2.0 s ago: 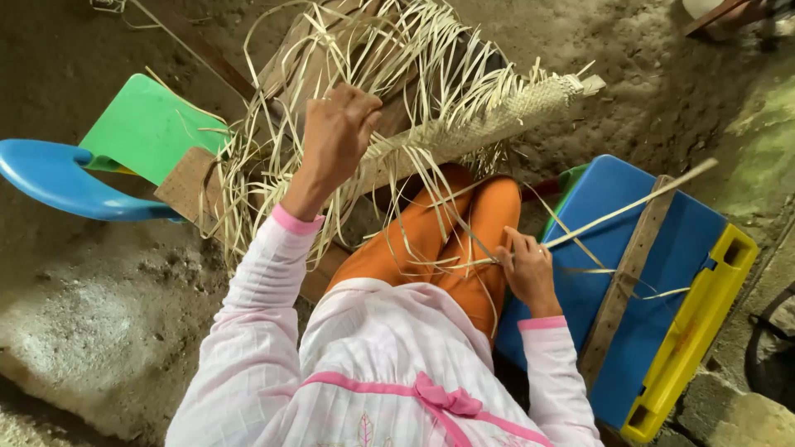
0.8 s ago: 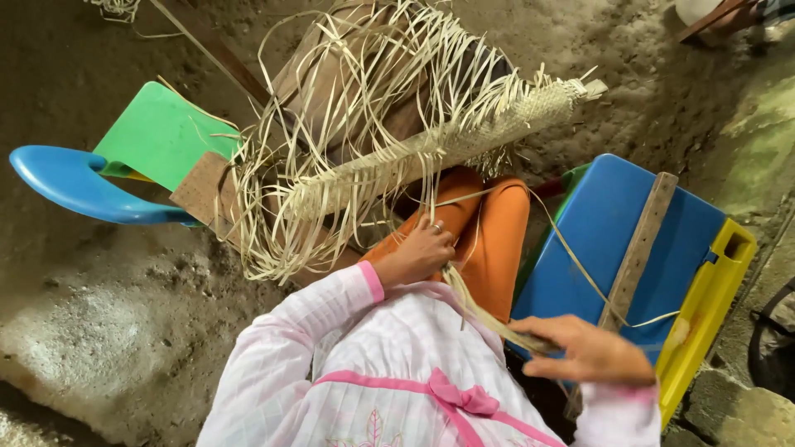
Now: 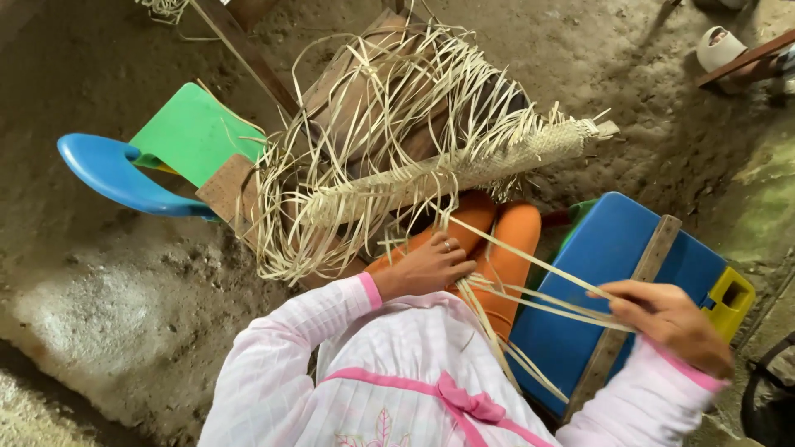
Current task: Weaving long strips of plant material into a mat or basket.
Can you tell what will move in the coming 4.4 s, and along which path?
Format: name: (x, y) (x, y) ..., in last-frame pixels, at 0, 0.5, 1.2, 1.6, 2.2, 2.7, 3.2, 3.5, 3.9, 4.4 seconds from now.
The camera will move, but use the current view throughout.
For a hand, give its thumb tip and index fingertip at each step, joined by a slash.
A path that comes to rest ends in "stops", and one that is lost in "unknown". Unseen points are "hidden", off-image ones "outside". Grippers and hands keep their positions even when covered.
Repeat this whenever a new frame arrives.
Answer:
long pale plant strip: (528, 258) (582, 240) (585, 225) (609, 227) (600, 186) (557, 235) (631, 215) stops
long pale plant strip: hidden hidden hidden hidden hidden hidden hidden (286, 117) (243, 84) outside
bunch of loose plant strips: (478, 304) (483, 311) (480, 276) stops
left hand: (466, 277)/(470, 267) (451, 280)/(469, 264) (403, 184)/(426, 170) (420, 151)/(418, 164) (577, 207)/(598, 200) (504, 239)/(489, 249) (257, 101)/(257, 96) (295, 121)/(286, 135) (257, 108)/(258, 104) (87, 81)/(123, 41)
right hand: (611, 300)/(592, 292) (706, 273)/(704, 271) (679, 258)/(665, 249) (701, 254)/(687, 243) (613, 197)/(602, 203) (663, 232)/(662, 230) (644, 236)/(645, 227) (612, 187)/(618, 171) (567, 156)/(567, 141) (376, 190)/(364, 186)

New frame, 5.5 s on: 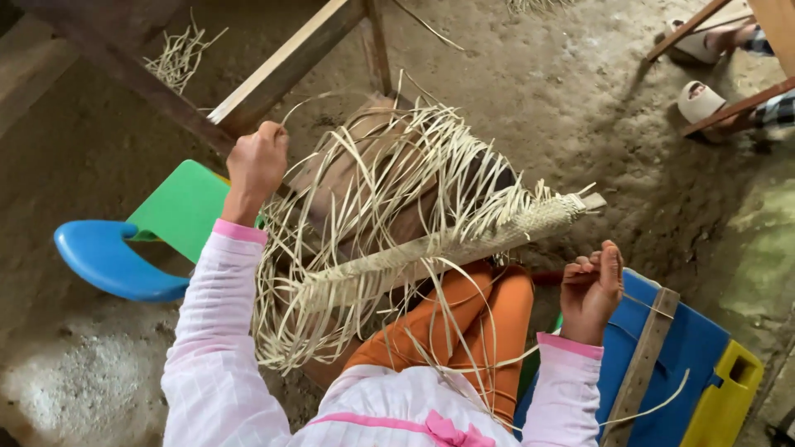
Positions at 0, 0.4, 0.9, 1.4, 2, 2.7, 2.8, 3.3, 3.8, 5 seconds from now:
long pale plant strip: (304, 102) (410, 94) (416, 88) (407, 30) (396, 16) (492, 58) (490, 78) (451, 133) (468, 181) (341, 226)
left hand: (281, 137)/(278, 137) (414, 121)/(401, 121) (409, 85)/(408, 85) (391, 2)/outside (355, 20)/(381, 14) (485, 87)/(473, 120) (512, 71)/(517, 104) (352, 2)/(354, 9) (422, 177)/(435, 170) (159, 236)/(177, 241)
right hand: (610, 250)/(605, 242) (575, 255)/(571, 249) (582, 267)/(577, 261) (554, 241)/(552, 237) (462, 112)/(465, 117) (514, 80)/(514, 75) (500, 111)/(499, 112) (540, 246)/(542, 246) (492, 214)/(492, 211) (533, 222)/(528, 222)

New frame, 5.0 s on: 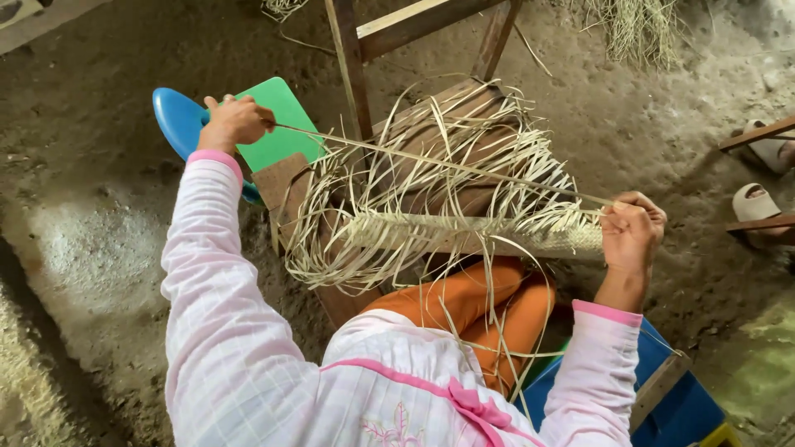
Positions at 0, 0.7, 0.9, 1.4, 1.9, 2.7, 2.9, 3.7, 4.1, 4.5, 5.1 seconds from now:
long pale plant strip: (435, 161) (534, 155) (542, 161) (539, 152) (551, 139) (545, 185) (551, 200) (524, 219) (460, 201) (448, 197) (431, 181)
left hand: (263, 121)/(273, 133) (518, 145)/(527, 145) (518, 156)/(517, 164) (522, 165)/(515, 173) (547, 131)/(543, 150) (540, 188)/(557, 177) (540, 202)/(541, 208) (502, 209)/(507, 214) (349, 141)/(352, 143) (409, 143)/(419, 141) (481, 208)/(472, 208)
right hand: (618, 208)/(614, 206) (548, 164)/(542, 165) (558, 175)/(558, 175) (535, 165)/(533, 164) (556, 138)/(553, 146) (544, 190)/(539, 186) (560, 203)/(557, 198) (537, 228)/(532, 232) (576, 265)/(574, 274) (499, 218)/(493, 218) (529, 225)/(527, 223)

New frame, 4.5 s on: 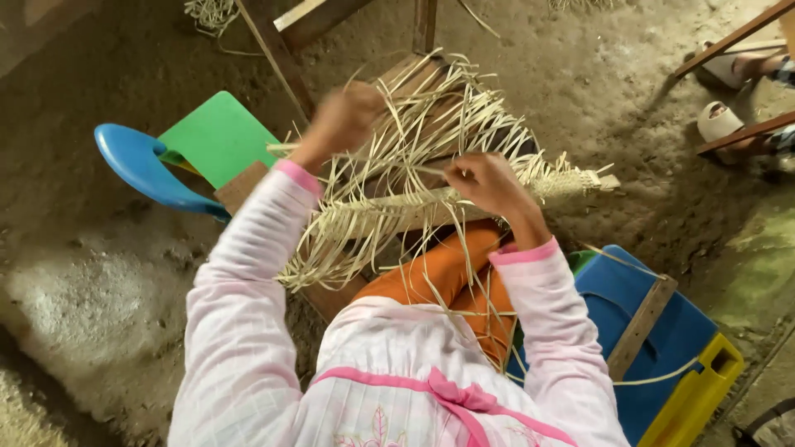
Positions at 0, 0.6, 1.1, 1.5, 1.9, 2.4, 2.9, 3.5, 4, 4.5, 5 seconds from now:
long pale plant strip: (404, 163) (388, 152) (377, 162) (376, 168) (377, 182) (383, 181) (391, 185) (390, 194) stops
left hand: (356, 116)/(366, 113) (441, 168)/(433, 170) (437, 176)/(436, 179) (447, 180)/(445, 182) (459, 191)/(456, 188) (463, 188)/(457, 189) (470, 191)/(462, 191) (476, 192)/(464, 192) (470, 187)/(465, 193) (473, 194)/(468, 195) (469, 197)/(465, 200)
right hand: (453, 171)/(448, 173) (494, 176)/(492, 175) (468, 199)/(470, 191) (458, 201)/(457, 192) (465, 201)/(468, 193) (480, 198)/(477, 196) (488, 201)/(481, 196) stops

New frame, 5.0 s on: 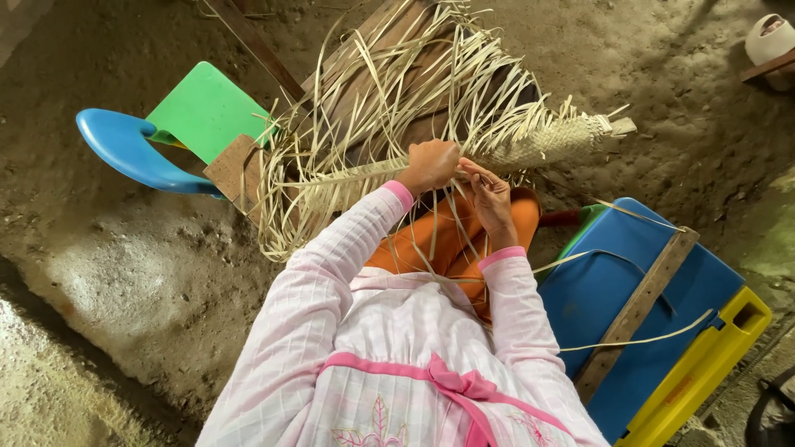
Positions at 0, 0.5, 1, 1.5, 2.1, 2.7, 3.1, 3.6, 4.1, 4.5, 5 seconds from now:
long pale plant strip: (370, 174) (374, 169) (372, 173) (370, 159) (369, 162) (364, 153) (366, 143) stops
left hand: (453, 168)/(450, 171) (456, 165)/(454, 173) (459, 163)/(457, 170) (463, 159)/(462, 163) (459, 161)/(456, 164) (428, 161)/(430, 161) (424, 158)/(424, 163) (427, 153)/(422, 161) (438, 152)/(434, 160) (443, 153)/(435, 164) (444, 163)/(427, 161)
right hand: (471, 172)/(464, 165) (472, 173)/(465, 167) (472, 174)/(467, 168) (476, 175)/(471, 167) (472, 180)/(473, 173) (453, 171)/(462, 153) (454, 172)/(458, 160) (442, 162)/(437, 157) (442, 165)/(442, 161) stops

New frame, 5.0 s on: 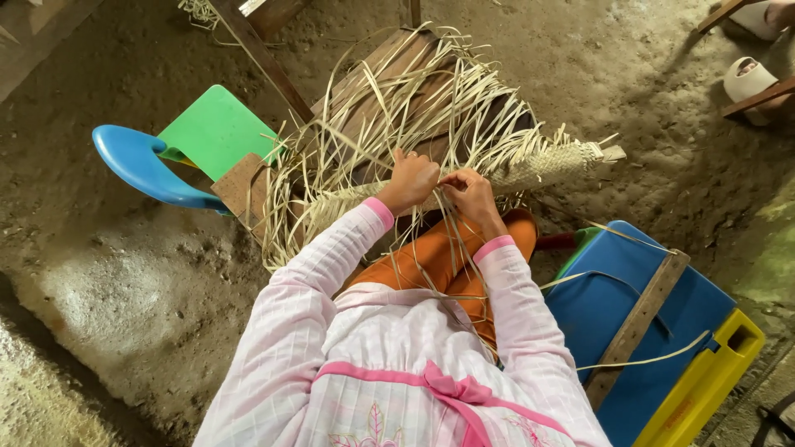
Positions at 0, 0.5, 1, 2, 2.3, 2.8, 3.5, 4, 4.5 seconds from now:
long pale plant strip: (370, 156) (367, 155) (370, 154) (366, 164) (367, 163) (368, 160) (465, 171) (512, 140) (503, 185)
left hand: (445, 182)/(429, 180) (427, 178)/(424, 180) (423, 178)/(423, 178) (429, 179)/(421, 182) (430, 185)/(423, 185) (433, 185)/(432, 184) (436, 192)/(427, 195) (433, 185)/(430, 194) (437, 185)/(432, 191)
right hand: (441, 188)/(441, 181) (449, 177)/(449, 172) (441, 175)/(440, 174) (429, 191)/(431, 192) (444, 189)/(452, 191) (430, 190)/(432, 192) (451, 174)/(449, 174) (448, 178)/(447, 176) (436, 199)/(439, 195)

